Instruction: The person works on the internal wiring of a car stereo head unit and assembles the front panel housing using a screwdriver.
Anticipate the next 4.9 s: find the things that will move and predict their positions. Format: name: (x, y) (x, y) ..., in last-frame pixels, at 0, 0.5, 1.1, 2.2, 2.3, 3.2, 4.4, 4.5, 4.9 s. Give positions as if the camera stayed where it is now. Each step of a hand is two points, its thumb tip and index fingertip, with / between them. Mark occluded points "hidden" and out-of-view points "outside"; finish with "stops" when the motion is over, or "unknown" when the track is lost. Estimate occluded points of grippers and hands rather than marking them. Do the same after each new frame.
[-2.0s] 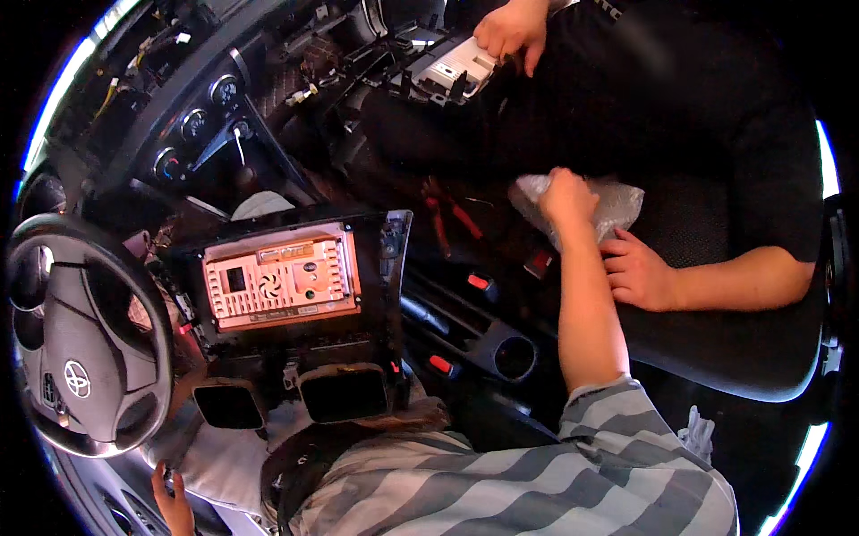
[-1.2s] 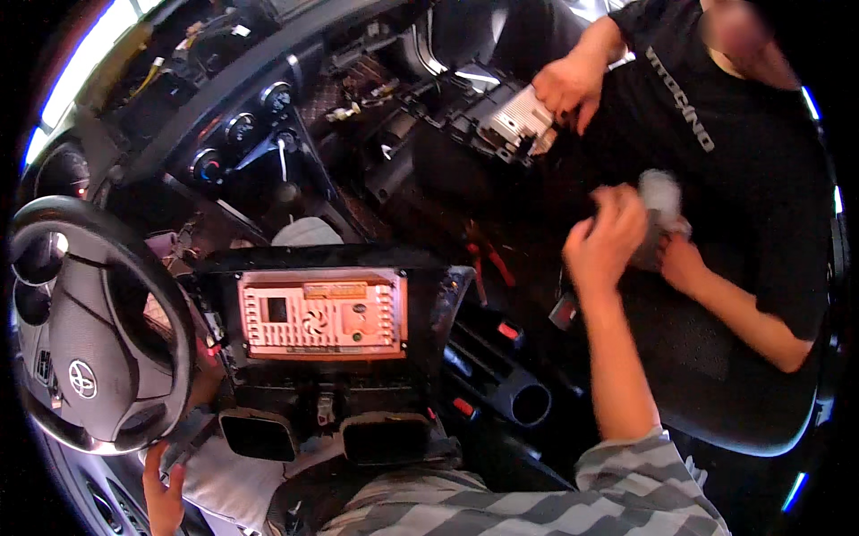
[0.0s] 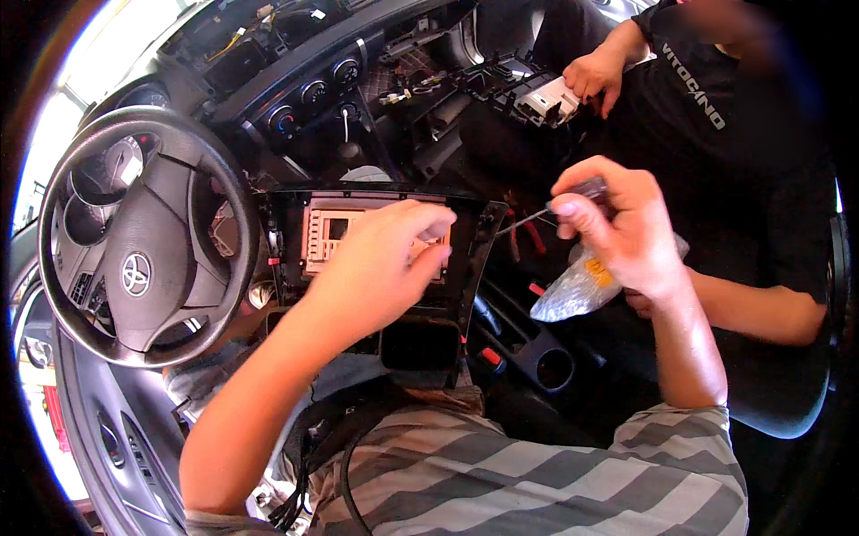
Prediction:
car stereo head unit in black panel housing: (369, 239) (374, 244) (375, 244) (373, 245) (375, 244) (394, 240) (371, 250) stops
dark-handled screwdriver: (557, 205) (524, 216) (522, 226) (514, 229) (515, 231) (511, 234) hidden hidden hidden
left hand: (442, 250)/(445, 223) (481, 245)/(474, 236) (477, 247)/(476, 241) (480, 247)/(477, 240) (480, 250)/(479, 241) (484, 258)/(484, 251) (469, 265)/(468, 254) stops
right hand: (549, 202)/(558, 201) (517, 220)/(526, 213) (518, 231)/(525, 220) (514, 237)/(521, 223) (516, 238)/(524, 226) (522, 241)/(520, 230) (495, 217)/(493, 244) (482, 206)/(487, 248) (483, 246)/(476, 262)

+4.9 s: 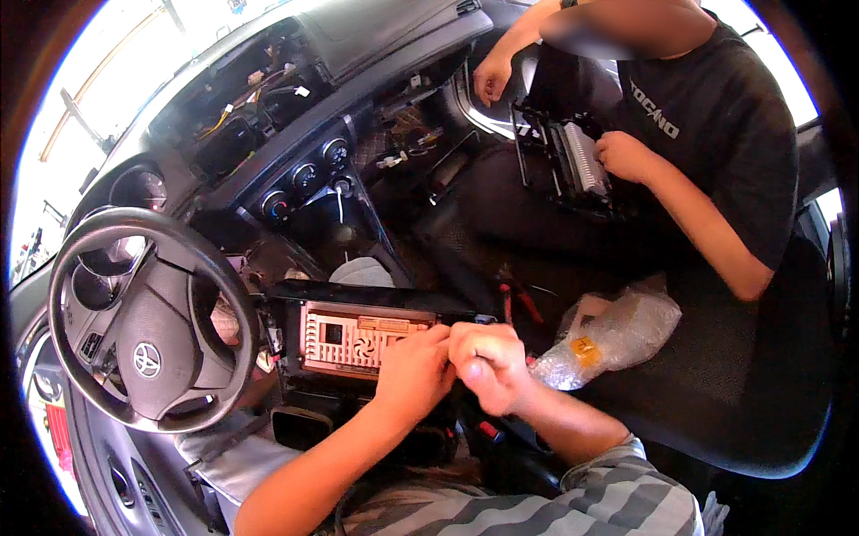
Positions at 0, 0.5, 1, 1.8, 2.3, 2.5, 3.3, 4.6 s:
dark-handled screwdriver: hidden hidden hidden (465, 349) (488, 323) (475, 337) (500, 332) (477, 336)
right hand: (460, 361)/(456, 369) (500, 334)/(493, 352) (480, 330)/(473, 314) (480, 342)/(489, 355) (497, 335)/(506, 324) (490, 347)/(490, 329) (509, 344)/(507, 331) (494, 351)/(506, 359)

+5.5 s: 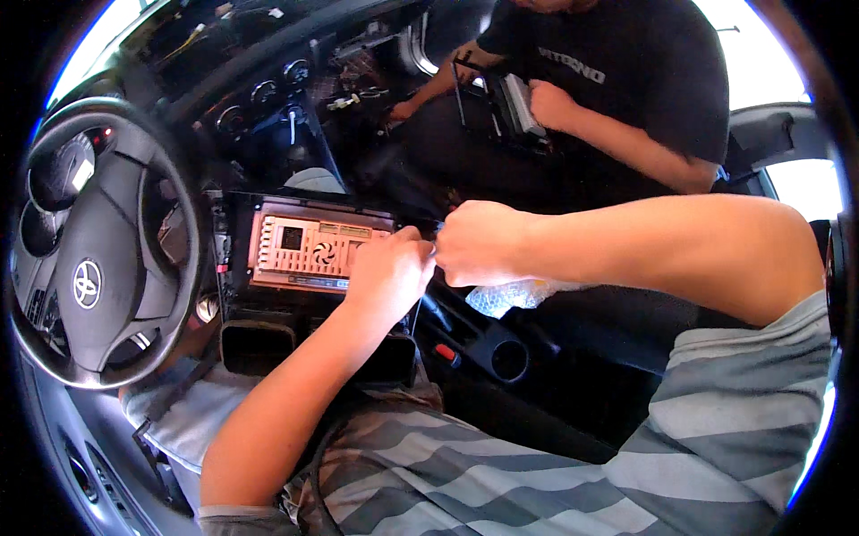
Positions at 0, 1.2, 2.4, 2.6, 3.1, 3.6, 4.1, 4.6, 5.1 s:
car stereo head unit in black panel housing: (323, 249) (330, 249) (323, 251) (321, 251) (322, 250) (322, 251) (327, 251) (327, 252) (341, 257)
dark-handled screwdriver: (438, 244) (449, 246) (434, 254) hidden hidden hidden hidden hidden (481, 180)
left hand: (428, 259)/(421, 259) (431, 256)/(420, 259) (418, 282)/(408, 265) (418, 280)/(405, 258) (427, 253)/(413, 252) (422, 257)/(411, 255) (426, 256)/(414, 254) (428, 257)/(411, 256) (323, 250)/(323, 243)
right hand: (465, 271)/(469, 266) (479, 259)/(478, 244) (472, 265)/(469, 244) (454, 261)/(435, 252) (454, 257)/(440, 248) (450, 254)/(425, 240) (464, 258)/(443, 238) (463, 262)/(436, 248) (480, 179)/(478, 167)

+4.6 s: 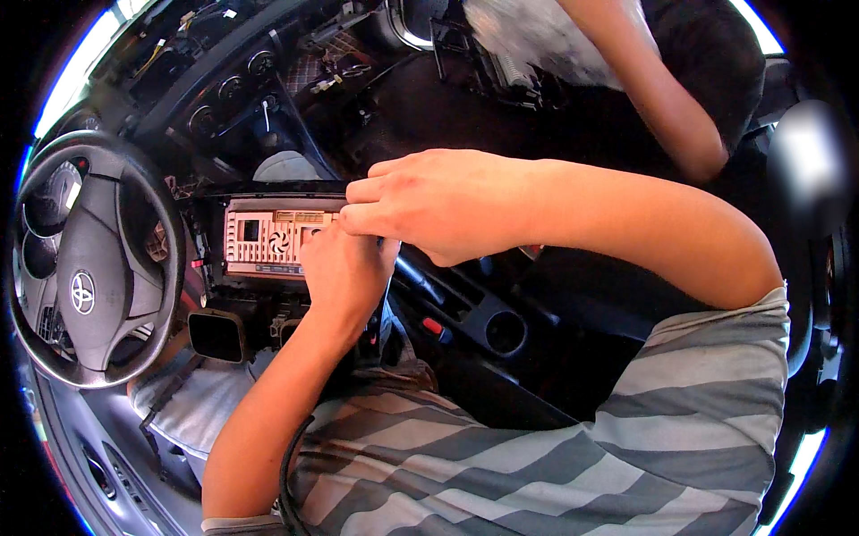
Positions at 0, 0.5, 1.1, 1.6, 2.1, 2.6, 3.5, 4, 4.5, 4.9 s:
car stereo head unit in black panel housing: (281, 240) (288, 244) (306, 261) (303, 255) (303, 257) (304, 256) (310, 256) (306, 258) (311, 257) (326, 251)
dark-handled screwdriver: hidden (391, 147) (207, 181) (232, 162) (219, 193) (215, 203) (169, 246) (179, 243) (185, 257) (170, 226)
left hand: (386, 233)/(368, 235) (269, 239)/(271, 232) (239, 268)/(212, 241) (240, 251)/(221, 212) (244, 239)/(227, 217) (241, 234)/(233, 216) (242, 224)/(238, 220) (239, 228)/(237, 218) (240, 232)/(242, 230) (263, 231)/(261, 219)
right hand: (406, 238)/(372, 226) (389, 147)/(386, 134) (197, 183)/(202, 167) (220, 155)/(228, 145) (213, 196)/(214, 183) (214, 209)/(208, 195) (139, 207)/(179, 214) (151, 200)/(180, 221) (156, 237)/(187, 241) (170, 219)/(173, 215)

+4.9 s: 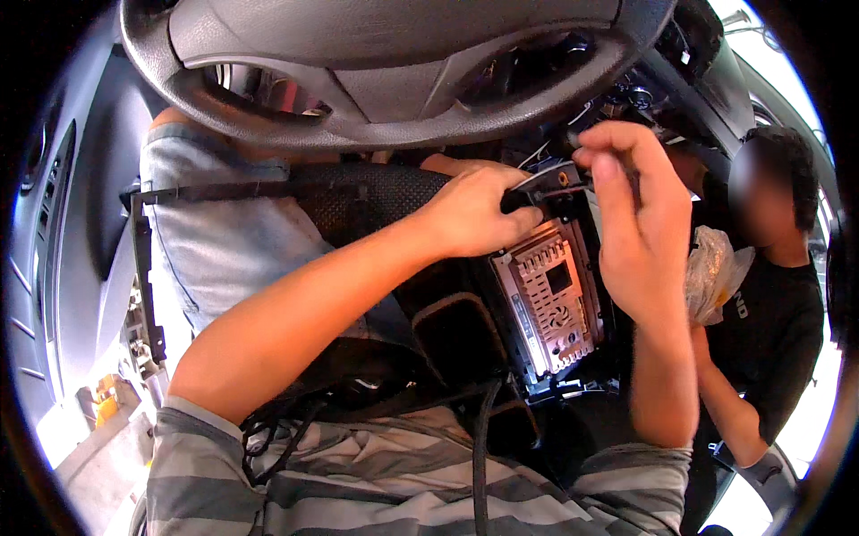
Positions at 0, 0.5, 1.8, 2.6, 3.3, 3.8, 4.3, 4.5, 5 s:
dark-handled screwdriver: (577, 142) (631, 228) (590, 235) (608, 235) (588, 246) (619, 271) (588, 250) (577, 243) (565, 244)
left hand: (534, 218)/(532, 199) (556, 242)/(553, 228) (546, 243)/(545, 218) (549, 244)/(554, 216) (535, 245)/(532, 236) (539, 250)/(543, 232) (524, 239)/(525, 225) (522, 242)/(520, 227) (525, 237)/(527, 225)
right hand: (602, 153)/(595, 146) (648, 231)/(651, 241) (603, 249)/(589, 267) (610, 240)/(598, 241) (600, 280)/(603, 268) (604, 274)/(586, 289) (592, 279)/(591, 273) (595, 287)/(601, 266) (562, 259)/(545, 275)

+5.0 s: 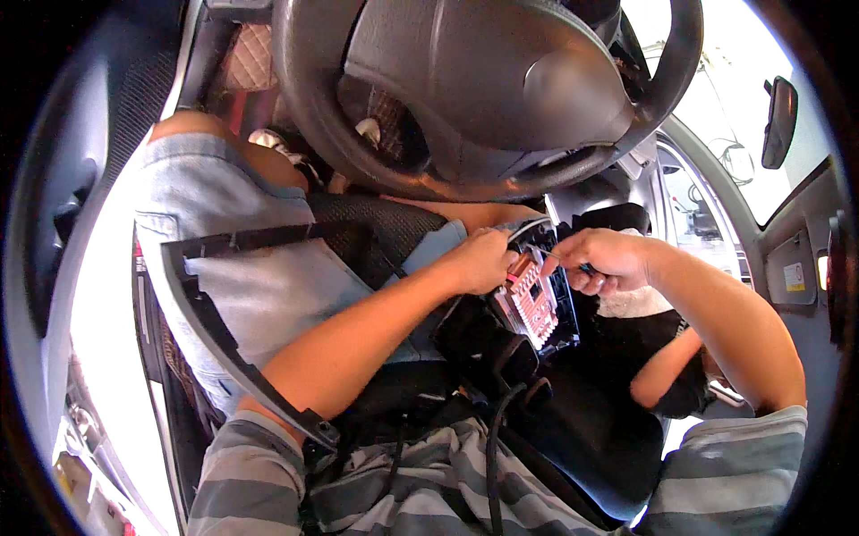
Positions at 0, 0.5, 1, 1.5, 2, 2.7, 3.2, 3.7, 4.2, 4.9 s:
dark-handled screwdriver: (561, 259) (551, 247) (563, 254) (555, 246) (556, 251) (552, 246) (555, 253) (564, 249) (547, 240) (557, 241)
right hand: (561, 268)/(547, 280) (559, 261)/(562, 256) (567, 259)/(554, 274) (576, 260)/(577, 253) (569, 264)/(556, 253) (578, 269)/(569, 250) (559, 264)/(559, 274) (566, 262)/(564, 262) (576, 264)/(568, 249) (577, 259)/(575, 246)

